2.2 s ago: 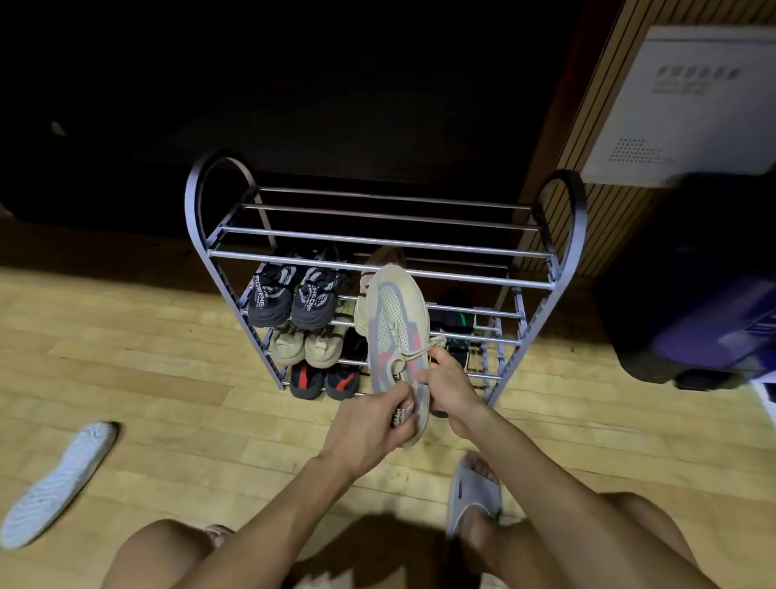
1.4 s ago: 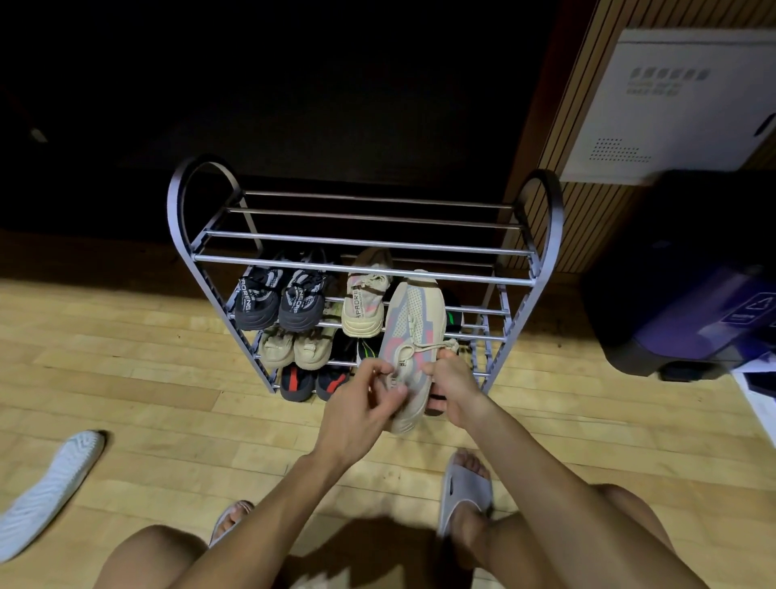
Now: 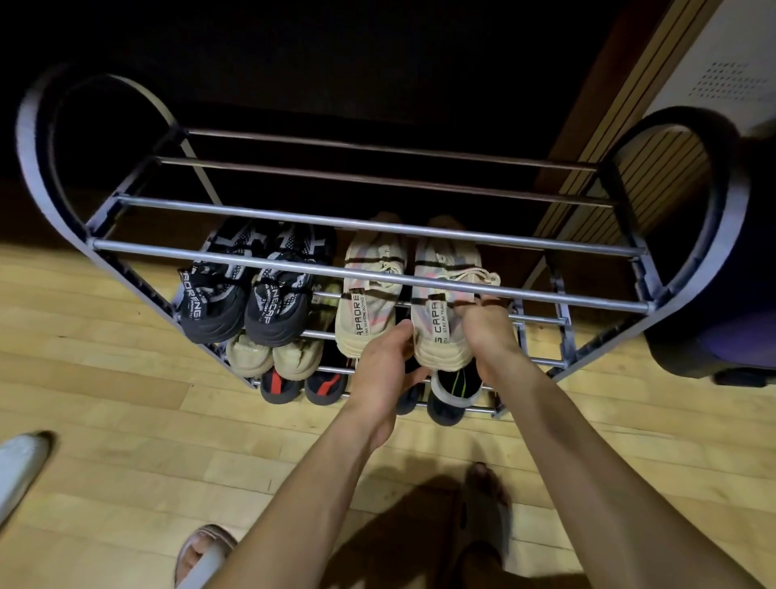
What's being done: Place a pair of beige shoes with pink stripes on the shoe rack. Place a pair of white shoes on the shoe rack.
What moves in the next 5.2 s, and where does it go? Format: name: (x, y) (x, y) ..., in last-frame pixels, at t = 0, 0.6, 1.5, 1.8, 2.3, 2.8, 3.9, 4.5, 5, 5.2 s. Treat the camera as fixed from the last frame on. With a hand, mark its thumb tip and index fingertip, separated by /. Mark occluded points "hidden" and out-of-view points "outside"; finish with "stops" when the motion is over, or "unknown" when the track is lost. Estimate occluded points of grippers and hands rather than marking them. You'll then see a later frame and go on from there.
left hand: (413, 328)/(441, 330) (415, 328)/(442, 325) (413, 325)/(423, 311) (414, 324)/(419, 311) (426, 324)/(441, 317) (355, 324)/(382, 321) unknown
right hand: (456, 317)/(445, 319) (459, 334)/(450, 327) (462, 318)/(455, 313) (452, 317)/(448, 320) (466, 326)/(459, 326) (467, 323)/(456, 311) unknown

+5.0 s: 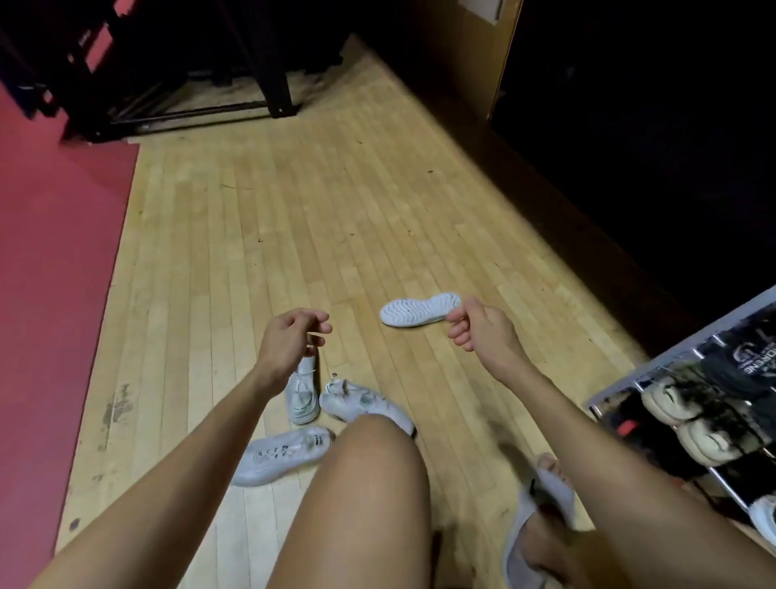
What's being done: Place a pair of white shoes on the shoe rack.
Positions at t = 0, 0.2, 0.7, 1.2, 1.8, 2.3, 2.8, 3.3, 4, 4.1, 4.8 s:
white sneaker with green heel stripes: (303, 389) (303, 389) (303, 389) (300, 373) (350, 326) (493, 280) (706, 300) outside outside outside outside
left hand: (308, 320)/(328, 321) (318, 337)/(334, 339) (310, 369)/(312, 377) (304, 389)/(305, 395) (339, 337)/(330, 332) (455, 329)/(455, 319) (657, 383)/(692, 372) outside outside outside outside
right hand: (469, 301)/(448, 325) (438, 309)/(423, 335) (419, 355)/(413, 374) (409, 373)/(409, 385) (414, 325)/(410, 338) (497, 283)/(473, 303) (711, 348)/(747, 308) outside outside outside outside

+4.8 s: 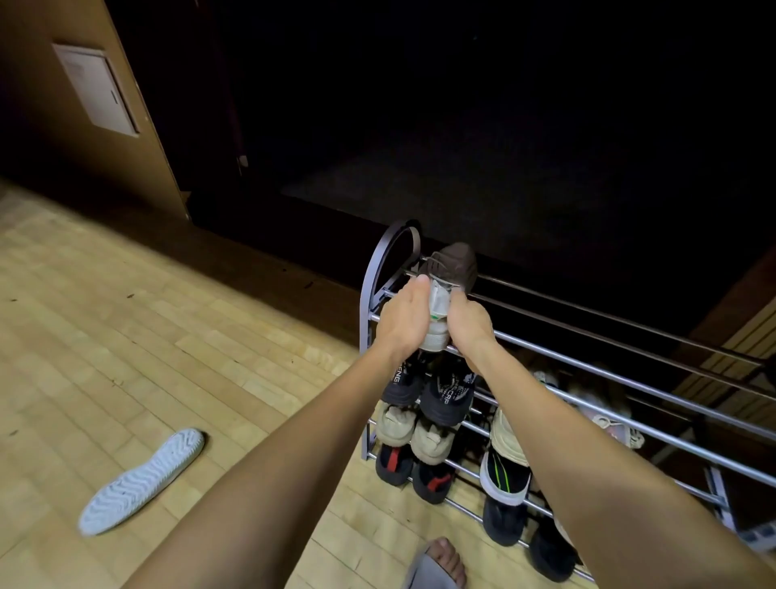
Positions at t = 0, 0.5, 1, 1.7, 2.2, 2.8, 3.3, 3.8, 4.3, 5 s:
white sneaker with green heel stripes: (443, 291) (435, 291) (422, 297) stops
left hand: (421, 276)/(437, 290) (414, 266)/(430, 291) (278, 255)/(325, 272) outside outside outside outside outside outside outside
right hand: (454, 287)/(436, 313) (451, 295)/(437, 304) (459, 253)/(424, 268) outside outside (6, 512)/(43, 523) outside outside/(23, 577) outside (151, 564)/outside

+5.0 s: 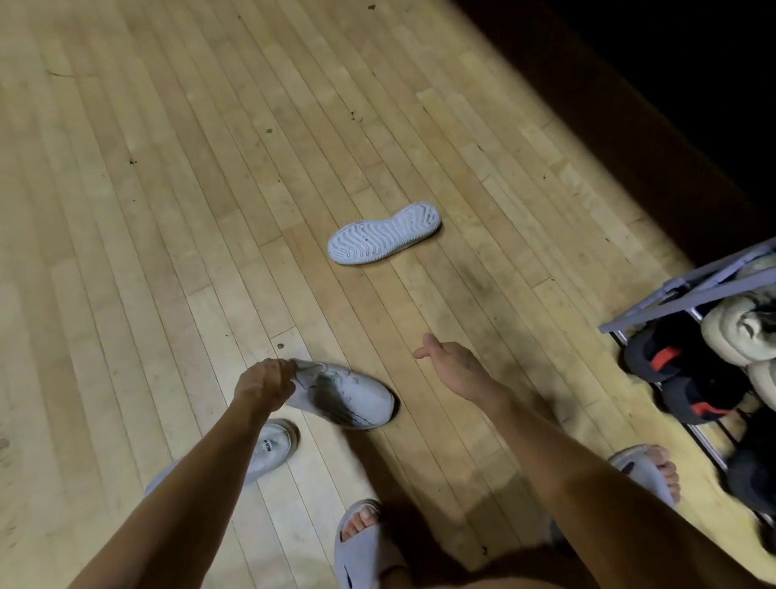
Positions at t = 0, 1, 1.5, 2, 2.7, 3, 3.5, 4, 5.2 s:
white sneaker with green heel stripes: (339, 395) (334, 401) (468, 299) outside hidden outside outside outside outside
left hand: (287, 382)/(288, 372) (280, 394)/(282, 388) (415, 313)/(406, 324) outside unknown
right hand: (430, 334)/(413, 354) (443, 340)/(436, 355) (558, 294)/(533, 292) outside unknown

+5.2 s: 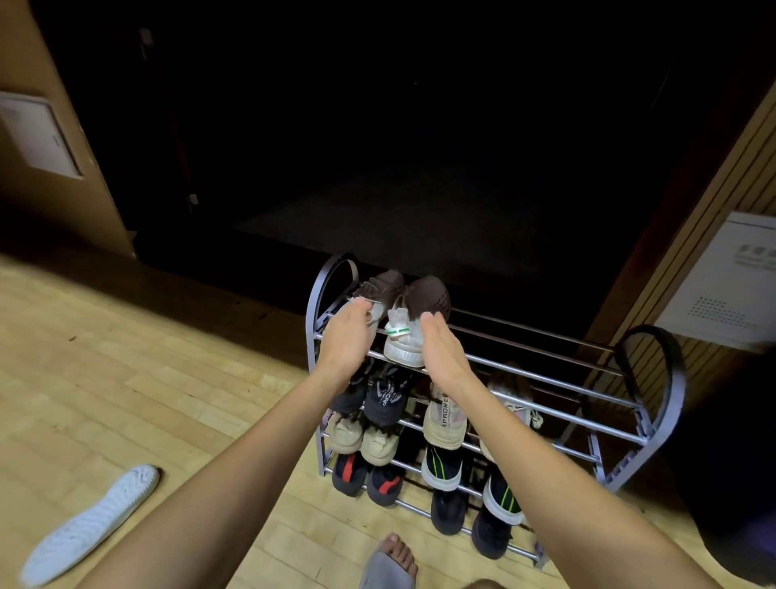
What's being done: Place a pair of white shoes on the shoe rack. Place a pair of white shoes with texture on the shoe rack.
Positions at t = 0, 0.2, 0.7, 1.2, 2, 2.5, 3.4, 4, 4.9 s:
white textured sneaker: outside outside outside outside outside outside outside outside (143, 443)
left hand: (365, 302)/(381, 314) (312, 282)/(338, 284) outside outside outside outside outside outside (133, 439)/(95, 482)
right hand: (426, 313)/(436, 309) (422, 284)/(428, 280) (220, 263)/(194, 306) outside outside outside outside outside/(24, 572) (214, 425)/(194, 451)

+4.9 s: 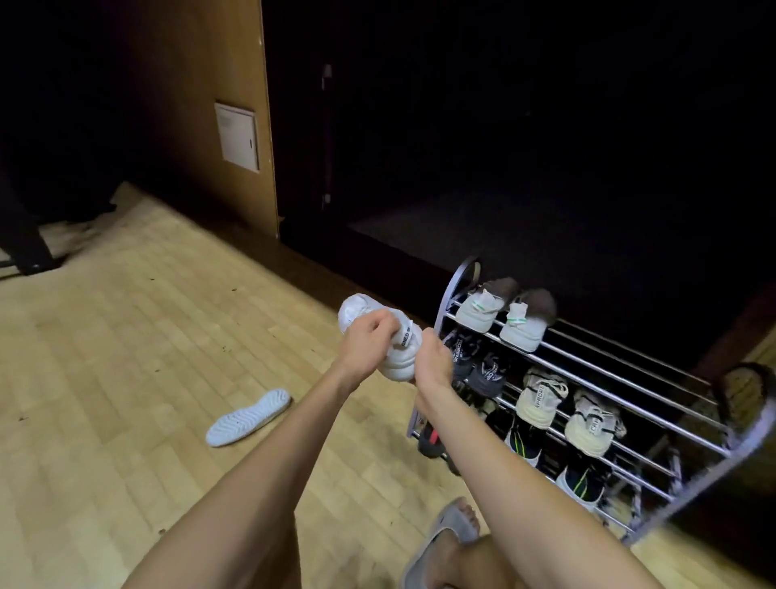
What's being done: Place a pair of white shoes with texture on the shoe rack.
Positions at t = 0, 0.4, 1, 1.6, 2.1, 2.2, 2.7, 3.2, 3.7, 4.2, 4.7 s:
white textured sneaker: (382, 335) (458, 317) (554, 325) (592, 341) (591, 347) (592, 346) (592, 348) (592, 348) hidden hidden hidden
left hand: (392, 326)/(385, 337) (453, 306)/(439, 307) (537, 338)/(535, 313) (565, 347)/(572, 319) (574, 345)/(570, 327) (583, 335)/(577, 326) (556, 275)/(564, 288) (337, 271)/(349, 286) (238, 344)/(247, 355) (239, 403)/(245, 408) (245, 438)/(232, 408)
right hand: (422, 335)/(409, 347) (502, 332)/(482, 335) (574, 339)/(574, 338) (610, 356)/(611, 353) (611, 356)/(607, 353) (611, 356)/(610, 351) (630, 291)/(614, 294) (428, 264)/(427, 286) (328, 324)/(324, 336) (316, 380)/(319, 394) (310, 397)/(312, 405)

